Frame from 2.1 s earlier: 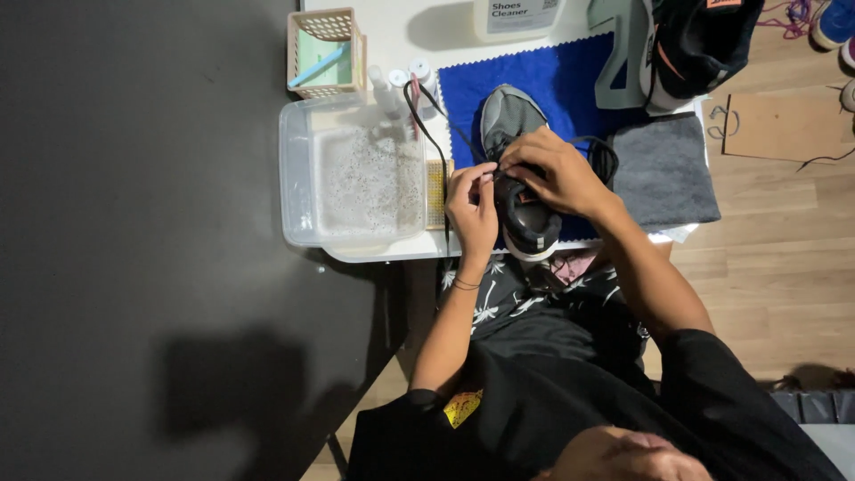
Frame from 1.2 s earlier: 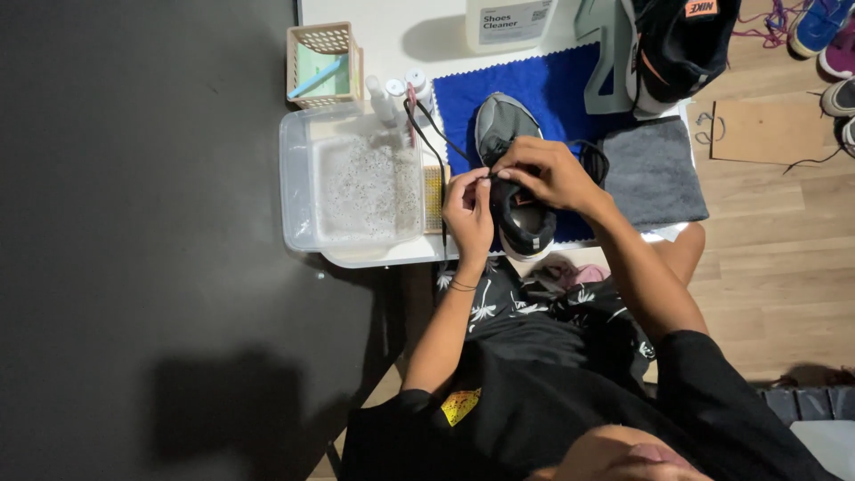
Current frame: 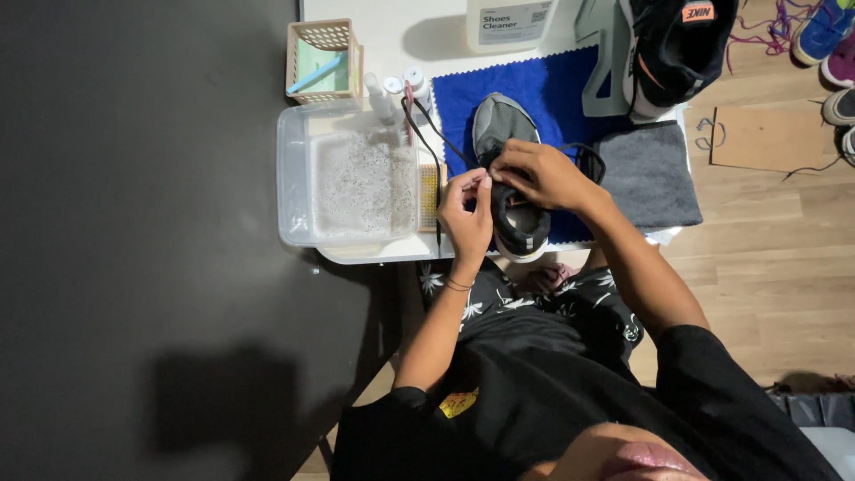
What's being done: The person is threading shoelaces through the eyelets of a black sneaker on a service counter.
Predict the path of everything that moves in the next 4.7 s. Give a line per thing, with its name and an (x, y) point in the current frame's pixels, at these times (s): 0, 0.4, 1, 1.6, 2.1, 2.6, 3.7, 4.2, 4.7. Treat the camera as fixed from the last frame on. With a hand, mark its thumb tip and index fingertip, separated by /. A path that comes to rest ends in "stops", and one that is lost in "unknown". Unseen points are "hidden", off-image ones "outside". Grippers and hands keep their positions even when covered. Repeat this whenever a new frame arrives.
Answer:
black shoelace: (486, 171) (486, 170) (482, 171) (451, 194) (444, 211) (464, 235) (489, 216) (466, 206) (495, 172)
left hand: (485, 176)/(482, 170) (483, 178)/(481, 169) (472, 168)/(477, 157) (300, 235)/(300, 229) (228, 321)/(222, 336) (337, 427)/(318, 440) (348, 297)/(361, 271) (308, 308)/(328, 292) (353, 279)/(363, 295)
right hand: (495, 175)/(498, 176) (493, 176)/(486, 167) (497, 188)/(493, 172) (500, 192)/(492, 177) (504, 183)/(492, 160) (495, 150)/(487, 136) (475, 318)/(468, 314) (496, 299)/(480, 285) (544, 169)/(551, 163)

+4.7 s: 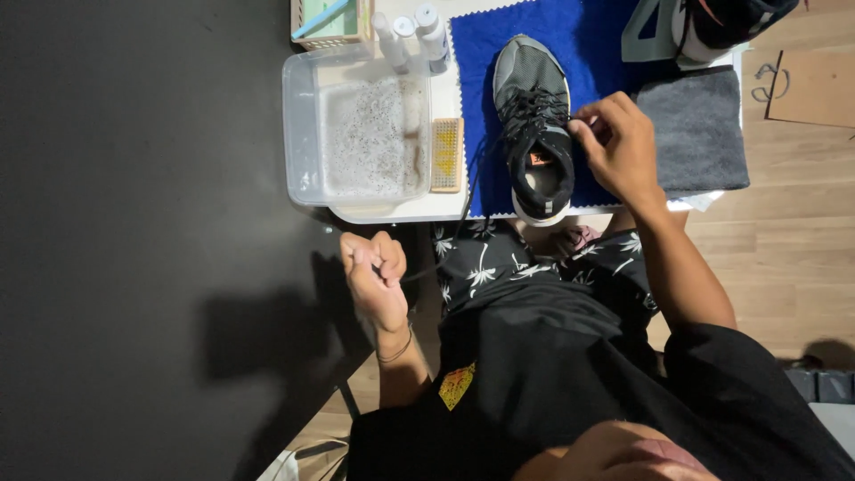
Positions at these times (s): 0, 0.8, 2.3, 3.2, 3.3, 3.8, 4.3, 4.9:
black shoelace: (514, 127) (536, 115) (557, 105) (558, 97) (558, 97) (560, 95) (567, 104) (569, 107)
left hand: (360, 242)/(370, 258) (561, 168)/(549, 149) (565, 166)/(556, 135) (555, 138)/(572, 106) (547, 134)/(566, 107) (555, 107)/(559, 99) (559, 110)/(565, 85) (550, 117)/(565, 87)
right hand: (570, 123)/(579, 116) (596, 113)/(613, 100) (586, 121)/(578, 109) (570, 126)/(561, 91) (567, 127)/(555, 92) (561, 117)/(561, 86) (570, 112)/(587, 86) (578, 113)/(592, 89)

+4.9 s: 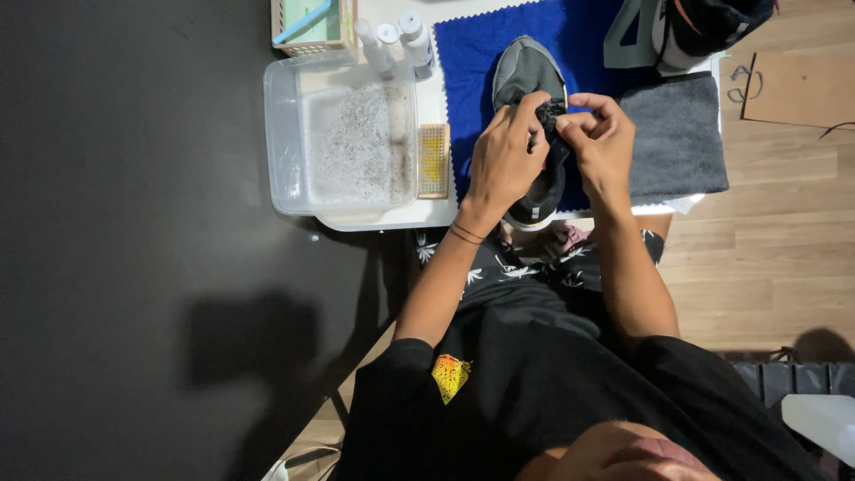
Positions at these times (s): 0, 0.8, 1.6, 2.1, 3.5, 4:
black shoelace: (552, 115) (552, 117) (552, 110) (551, 110) (556, 107) (588, 109)
left hand: (533, 126)/(547, 97) (535, 130)/(551, 98) (538, 128)/(541, 104) (536, 128)/(541, 108) (543, 125)/(557, 113) (539, 125)/(555, 108)
right hand: (560, 121)/(573, 97) (552, 124)/(573, 95) (559, 116)/(567, 98) (551, 119)/(559, 98) (581, 100)/(570, 89) (696, 97)/(689, 73)

